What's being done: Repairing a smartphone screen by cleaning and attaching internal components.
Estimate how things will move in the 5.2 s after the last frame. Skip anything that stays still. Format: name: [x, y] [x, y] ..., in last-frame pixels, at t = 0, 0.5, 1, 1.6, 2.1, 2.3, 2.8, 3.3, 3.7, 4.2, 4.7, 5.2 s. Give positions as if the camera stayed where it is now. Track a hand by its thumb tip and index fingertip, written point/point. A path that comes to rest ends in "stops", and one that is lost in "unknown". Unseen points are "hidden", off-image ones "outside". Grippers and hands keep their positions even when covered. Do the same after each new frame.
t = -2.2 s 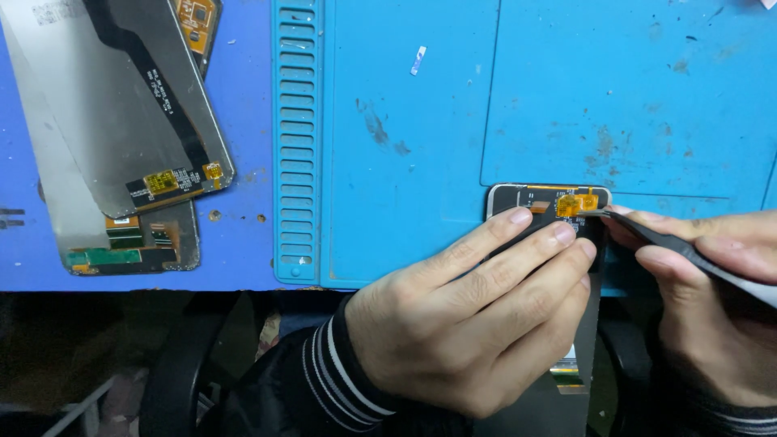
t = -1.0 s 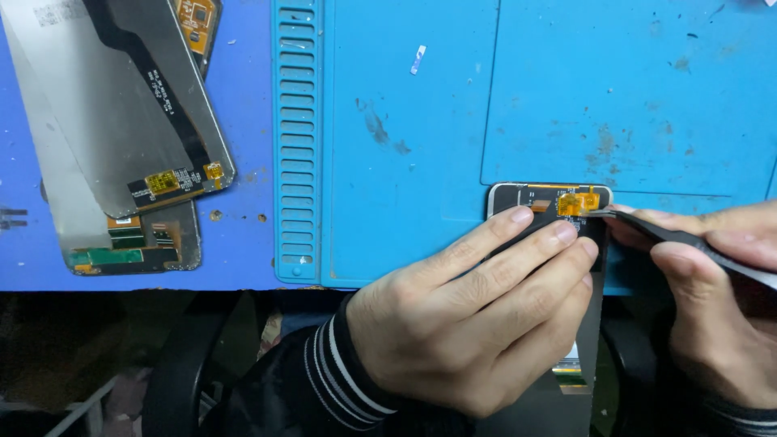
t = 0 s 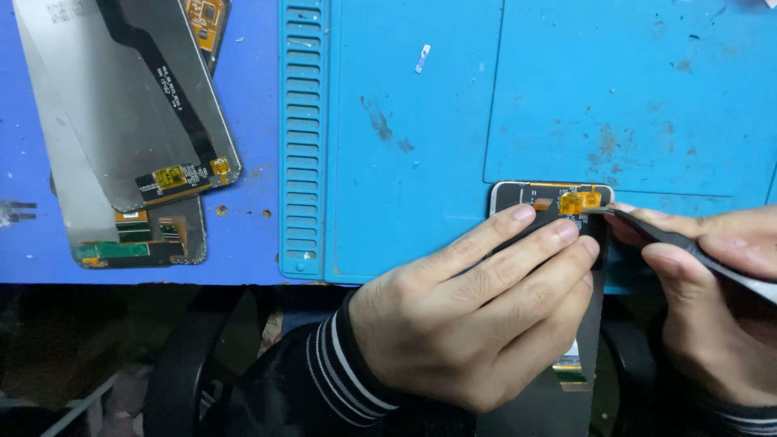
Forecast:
phone screen panel with flex cable and white label: [543, 313] [543, 313] [543, 313] [534, 324] [526, 324] [529, 317] stops
black metal tweezers: [716, 263] [720, 266] [730, 244] [735, 242] [722, 225] [719, 221] [712, 254] [721, 235] [710, 263] [715, 249] [710, 284] [709, 261]
left hand: [577, 309]/[588, 277] [578, 311]/[590, 278] [586, 297]/[591, 276] [570, 320]/[572, 306] [555, 316]/[558, 309] [557, 312]/[557, 306] [551, 315]/[554, 308] [557, 315]/[557, 312] [554, 325]/[561, 314] [552, 326]/[559, 314] [546, 332]/[557, 314] [541, 329]/[559, 310]
right hand: [656, 245]/[635, 231] [657, 244]/[629, 226] [703, 238]/[640, 224] [693, 256]/[695, 224] [658, 239]/[681, 211] [655, 239]/[673, 205] [671, 239]/[628, 224] [655, 244]/[627, 213] [675, 249]/[625, 229] [679, 235]/[625, 222] [663, 276]/[617, 235] [681, 238]/[627, 212]

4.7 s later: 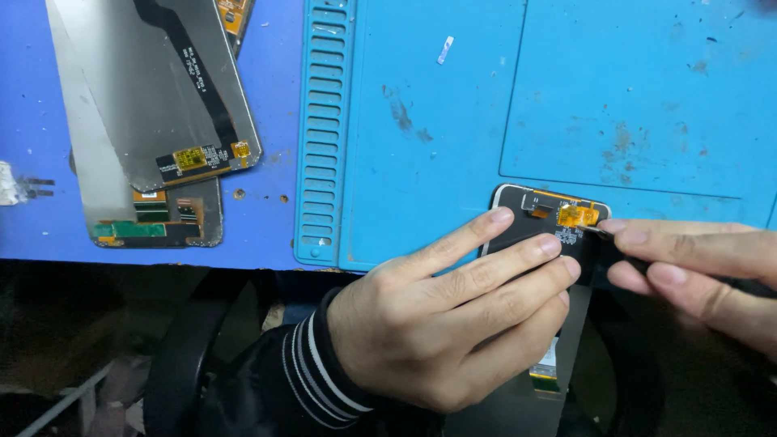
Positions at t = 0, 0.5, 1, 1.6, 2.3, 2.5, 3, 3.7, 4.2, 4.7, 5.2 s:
black metal tweezers: [704, 289] [703, 268] [712, 229] [709, 252] [708, 224] [712, 229] [706, 226] [724, 195] outside outside outside
small piece of yellow tape: [571, 216] [571, 216] [571, 216] [571, 216] [560, 210] [563, 210] [561, 209] [575, 181] [742, 133] hidden hidden
left hand: [548, 314]/[558, 302] [543, 313]/[560, 299] [551, 303]/[558, 298] [547, 305]/[558, 295] [544, 309]/[553, 297] [543, 306]/[551, 298] [541, 307]/[546, 297] [550, 312]/[557, 307] outside/[650, 396] [464, 284]/[599, 217] [741, 309]/[749, 274]
right hand: [659, 280]/[616, 239] [677, 245]/[626, 218] [632, 235]/[628, 218] [658, 247]/[622, 219] [635, 224]/[645, 220] [634, 226]/[627, 213] [626, 225]/[628, 211] [662, 175]/[668, 179] outside outside [749, 310]/outside

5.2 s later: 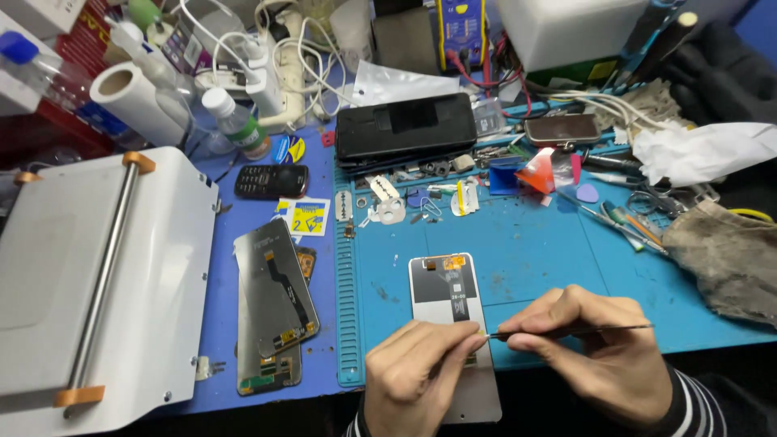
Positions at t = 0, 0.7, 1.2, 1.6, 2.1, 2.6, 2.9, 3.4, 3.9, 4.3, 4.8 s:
phone screen panel with flex cable and white label: [452, 333] [452, 333] [452, 333] [452, 333] [452, 333] [452, 333] [488, 393] [476, 391] stops
black metal tweezers: [573, 330] [585, 285] [585, 276] [578, 277] [573, 283] [571, 288] [573, 314] [610, 352] [607, 360] [602, 360] [614, 369]
left hand: [485, 340]/[476, 326] [335, 409]/outside outside outside outside [478, 415]/[493, 398] [479, 385]/[493, 361] [468, 365]/[481, 357] [468, 355]/[481, 356] stops
right hand: [517, 346]/[530, 337] [535, 297]/[556, 295] [533, 285]/[553, 283] [534, 282]/[556, 280] [538, 286]/[555, 281] [532, 296]/[553, 285] [538, 309]/[542, 310] [590, 370]/[566, 339] [609, 363]/[579, 350] [605, 364]/[573, 351] [618, 374]/[592, 359]

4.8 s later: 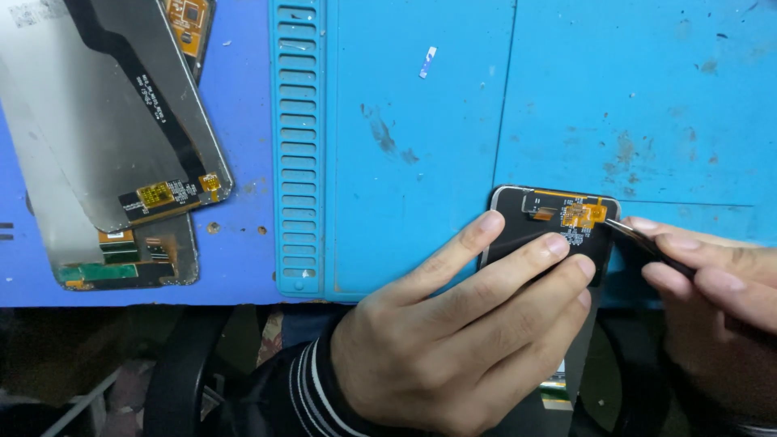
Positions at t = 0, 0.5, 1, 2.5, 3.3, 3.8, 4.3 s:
left hand: [579, 314]/[583, 305] [571, 324]/[585, 306] [562, 318]/[575, 302] [556, 330]/[573, 303] [559, 323]/[569, 304] [565, 318]/[574, 298] [562, 340]/[586, 301]
right hand: [705, 287]/[675, 257] [689, 305]/[655, 245] [647, 280]/[693, 267] [688, 284]/[643, 241] [651, 256]/[681, 257] [653, 251]/[669, 252] [665, 211]/[657, 207]

